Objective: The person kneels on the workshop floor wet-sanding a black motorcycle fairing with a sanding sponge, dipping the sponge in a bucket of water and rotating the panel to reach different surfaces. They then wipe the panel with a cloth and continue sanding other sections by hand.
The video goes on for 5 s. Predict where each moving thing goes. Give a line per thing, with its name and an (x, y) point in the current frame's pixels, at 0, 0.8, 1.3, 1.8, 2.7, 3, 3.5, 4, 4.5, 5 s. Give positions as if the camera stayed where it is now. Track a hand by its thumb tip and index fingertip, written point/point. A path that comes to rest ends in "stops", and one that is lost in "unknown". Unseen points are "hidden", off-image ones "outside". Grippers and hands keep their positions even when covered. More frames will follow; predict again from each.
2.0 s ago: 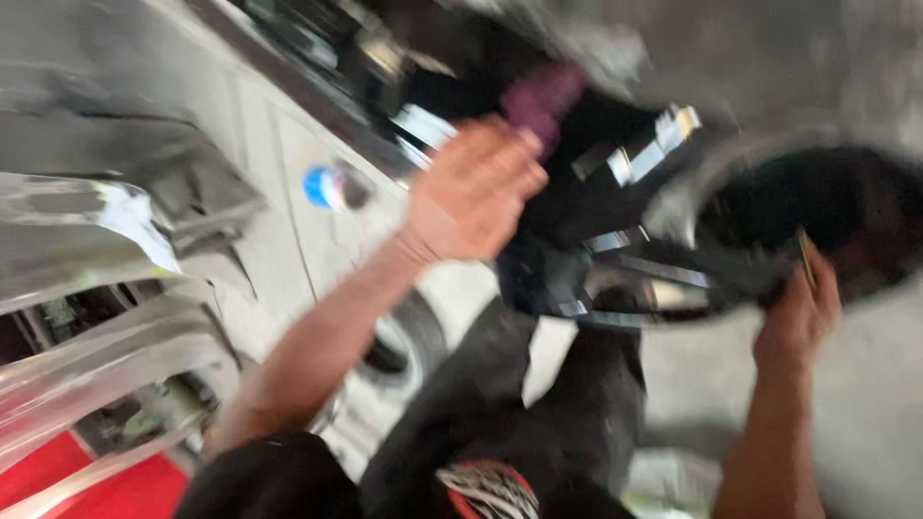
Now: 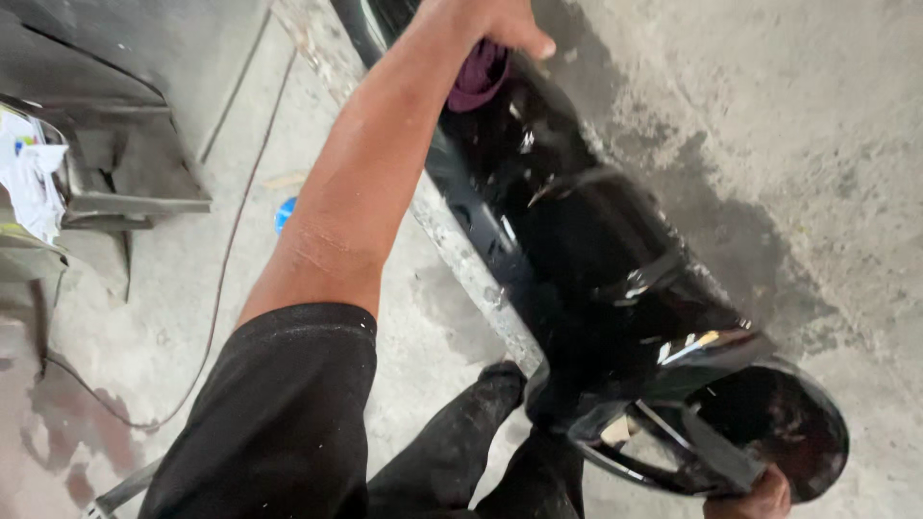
glossy black body panel: (591, 274) (479, 285) (485, 289) (479, 291) (504, 297) (507, 307) (514, 304) (515, 320) (536, 340) (527, 342)
purple cloth: hidden (331, 79) (459, 216) (617, 386) (603, 360) (606, 363) (609, 364) (614, 372) (557, 460) (585, 488)
gray and yellow sanding sponge: (728, 461) (726, 470) (697, 467) (686, 442) (666, 474) (690, 471) (659, 480) (688, 465) (696, 480) (648, 450)
right hand: (732, 455)/(757, 459) (752, 458)/(741, 454) (728, 451)/(709, 443) (719, 446)/(704, 437) (638, 490)/(662, 456) (656, 492)/(683, 455) (636, 495)/(669, 453) (673, 485)/(697, 457) (688, 493)/(703, 461) (640, 488)/(641, 448)

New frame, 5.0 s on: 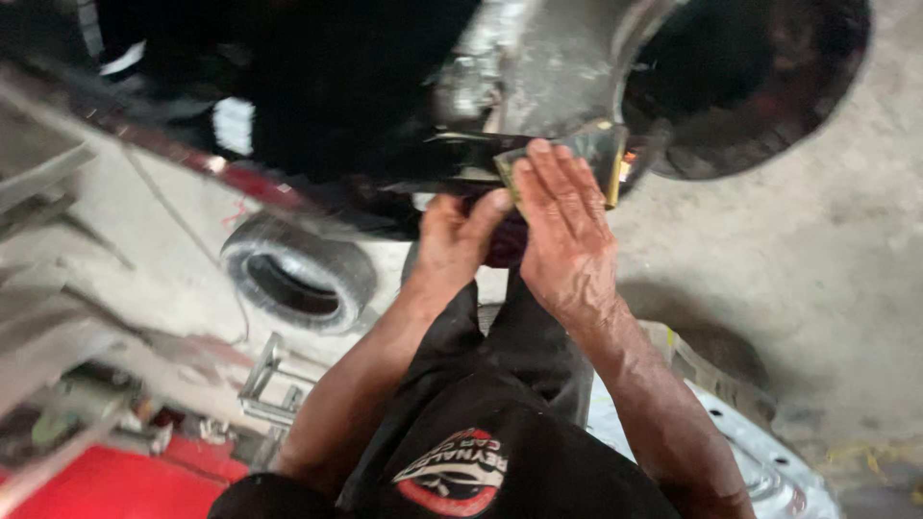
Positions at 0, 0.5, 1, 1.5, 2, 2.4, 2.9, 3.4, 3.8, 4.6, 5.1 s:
glossy black body panel: (332, 108) (341, 111) (325, 115) (303, 93) (301, 90) (304, 93) (304, 91) (294, 105) (298, 105) (339, 119) (316, 103)
purple cloth: (505, 242) (506, 242) (507, 241) (508, 240) (538, 232) (538, 237) (540, 233) (541, 238) (542, 238) (546, 245) (553, 236)
gray and yellow sanding sponge: (565, 164) (519, 169) (520, 165) (630, 207) (641, 176) (612, 192) (643, 161) (645, 185) (650, 189) (603, 178) (638, 171)
left hand: (509, 194)/(512, 179) (508, 202)/(506, 208) (486, 210)/(493, 195) (496, 214)/(501, 182) (542, 209)/(544, 176) (542, 210)/(545, 178) (545, 208)/(549, 178) (542, 211)/(543, 187) (544, 220)/(543, 198) (559, 232)/(570, 218) (560, 211)/(563, 189)
right hand: (569, 212)/(553, 167) (537, 218)/(515, 177) (517, 218)/(507, 168) (593, 222)/(616, 177) (600, 224)/(628, 165) (610, 221)/(642, 154) (607, 207)/(635, 145) (588, 213)/(602, 159) (581, 213)/(592, 155) (540, 227)/(545, 162) (606, 212)/(607, 168)

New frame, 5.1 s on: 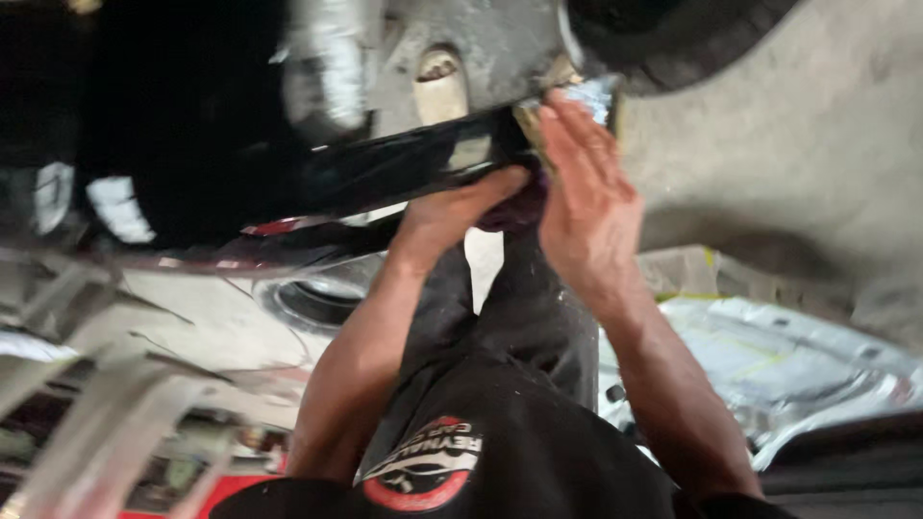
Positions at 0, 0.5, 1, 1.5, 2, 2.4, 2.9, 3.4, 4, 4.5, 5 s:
glossy black body panel: (209, 151) (191, 161) (177, 161) (187, 169) (182, 157) (182, 177) (231, 179) (274, 184) (273, 183) (320, 184) (216, 166)
purple cloth: (516, 206) (506, 211) (484, 217) (488, 211) (484, 216) (479, 214) (500, 211) (489, 217) (493, 210) (503, 205) (497, 210)
gray and yellow sanding sponge: (574, 115) (565, 172) (599, 123) (579, 125) (589, 130) (568, 130) (576, 161) (564, 122) (578, 117) (591, 111) hidden
left hand: (515, 178)/(514, 152) (502, 182)/(505, 144) (487, 183)/(484, 142) (498, 178)/(498, 138) (496, 180)/(495, 139) (491, 178)/(494, 146) (507, 184)/(503, 140) (505, 177)/(496, 127) (504, 174)/(498, 127) (515, 170)/(504, 115) (514, 187)/(518, 186)
right hand: (555, 170)/(538, 123) (558, 191)/(580, 138) (556, 178)/(571, 104) (559, 167)/(576, 92) (554, 166)/(566, 96) (552, 168)/(561, 100) (562, 184)/(585, 126) (537, 186)/(550, 139) (545, 171)/(563, 114) (561, 170)/(587, 115) (588, 200)/(606, 144)

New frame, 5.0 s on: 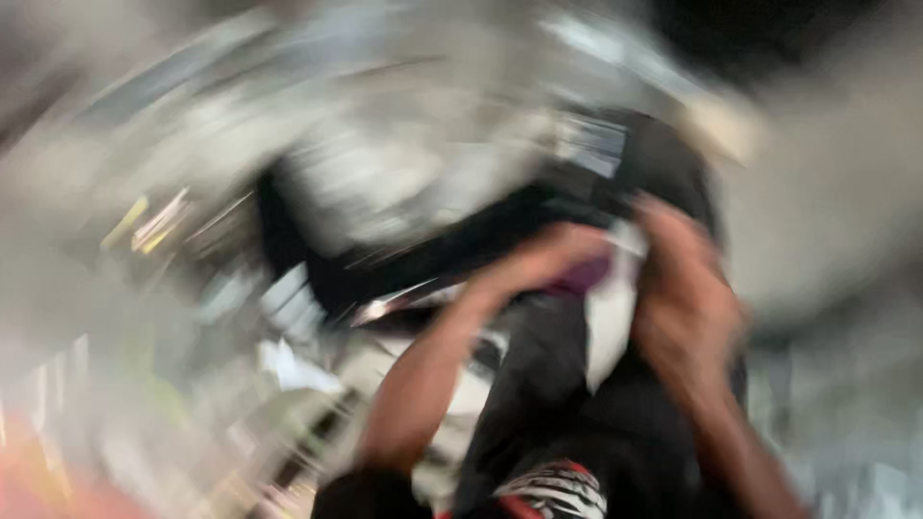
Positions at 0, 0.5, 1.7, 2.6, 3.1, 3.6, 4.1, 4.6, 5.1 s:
glossy black body panel: (332, 281) (340, 248) (346, 292) (338, 294) (330, 292) (346, 293) (340, 280) (334, 289) (342, 282)
purple cloth: (583, 274) (597, 252) (546, 276) (559, 280) (550, 285) (575, 275) (546, 283) (568, 281) (574, 273)
gray and yellow sanding sponge: hidden hidden (648, 177) (631, 179) (620, 186) (651, 152) (605, 154) (631, 178) (641, 141)
left hand: (593, 248)/(609, 243) (621, 220)/(644, 184) (554, 251)/(567, 210) (574, 241)/(582, 175) (574, 242)/(584, 185) (574, 241)/(581, 175) (570, 241)/(578, 174) (577, 243)/(588, 187) (579, 242)/(584, 167)
right hand: (654, 258)/(659, 193) (658, 230)/(664, 170) (644, 232)/(649, 168) (623, 228)/(610, 152) (601, 236)/(595, 166) (634, 201)/(631, 142) (608, 221)/(599, 174) (608, 229)/(599, 185) (629, 206)/(629, 154)

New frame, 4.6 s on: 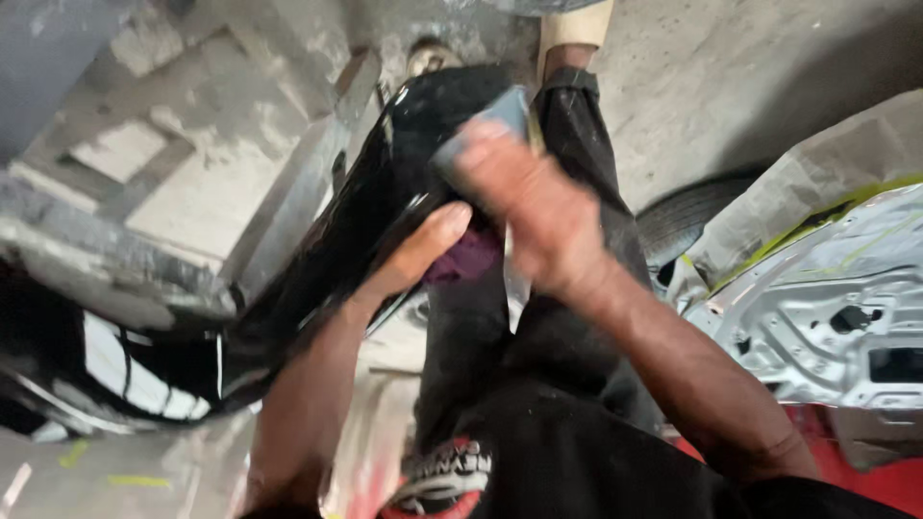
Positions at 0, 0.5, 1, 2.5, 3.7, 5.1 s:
gray and yellow sanding sponge: (487, 133) (489, 84) (549, 69) (449, 87) (518, 156) (501, 138)
left hand: (461, 213)/(455, 148) (461, 214)/(440, 129) (456, 221)/(443, 169) (457, 218)/(452, 162) (448, 226)/(440, 180) (467, 226)/(458, 168)
right hand: (485, 192)/(453, 152) (501, 158)/(479, 104) (543, 119)/(517, 68) (474, 187)/(424, 125) (517, 182)/(495, 125) (507, 198)/(460, 160)

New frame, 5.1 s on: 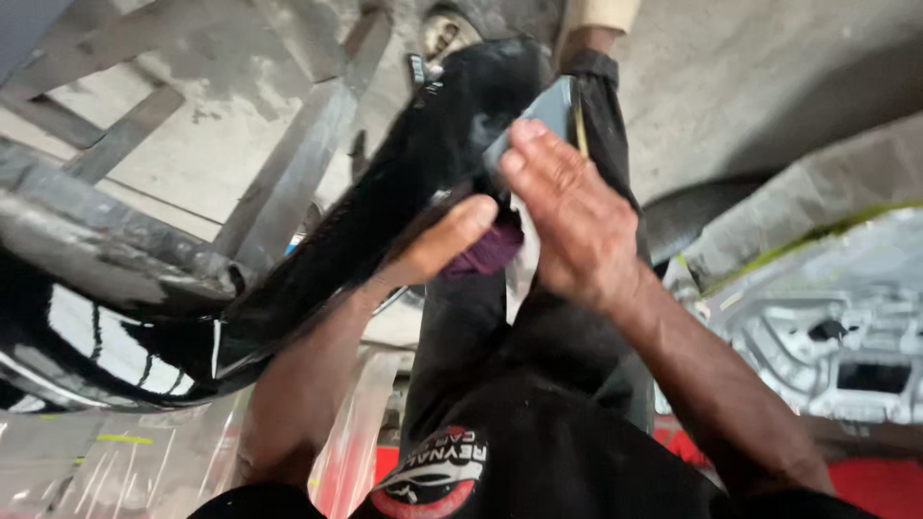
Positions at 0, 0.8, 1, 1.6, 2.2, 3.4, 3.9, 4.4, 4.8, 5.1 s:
glossy black body panel: (187, 343) (186, 340) (191, 341) (189, 339) (186, 344) (169, 328) (202, 290) (228, 281) (236, 272) (251, 257)
purple cloth: (487, 248) (479, 256) (473, 258) (487, 245) (484, 245) (490, 251) (494, 244) (498, 238) (512, 228) (526, 219)
gray and yellow sanding sponge: (539, 127) (495, 83) (508, 121) (591, 63) (526, 56) (495, 55) (408, 182) (429, 145) (376, 194) (327, 246)
left hand: (485, 215)/(481, 152) (482, 215)/(486, 161) (487, 206)/(494, 156) (481, 213)/(465, 135) (474, 209)/(463, 129) (500, 178)/(503, 91) (495, 170)/(492, 83) (507, 155)/(507, 66) (515, 143)/(516, 51) (503, 148)/(500, 58)
right hand: (535, 191)/(494, 148) (488, 195)/(452, 138) (521, 177)/(484, 109) (579, 102)/(574, 31) (527, 127)/(497, 82) (491, 169)/(426, 122) (438, 262)/(379, 211) (429, 245)/(374, 207) (394, 287)/(340, 243) (382, 323)/(318, 285)

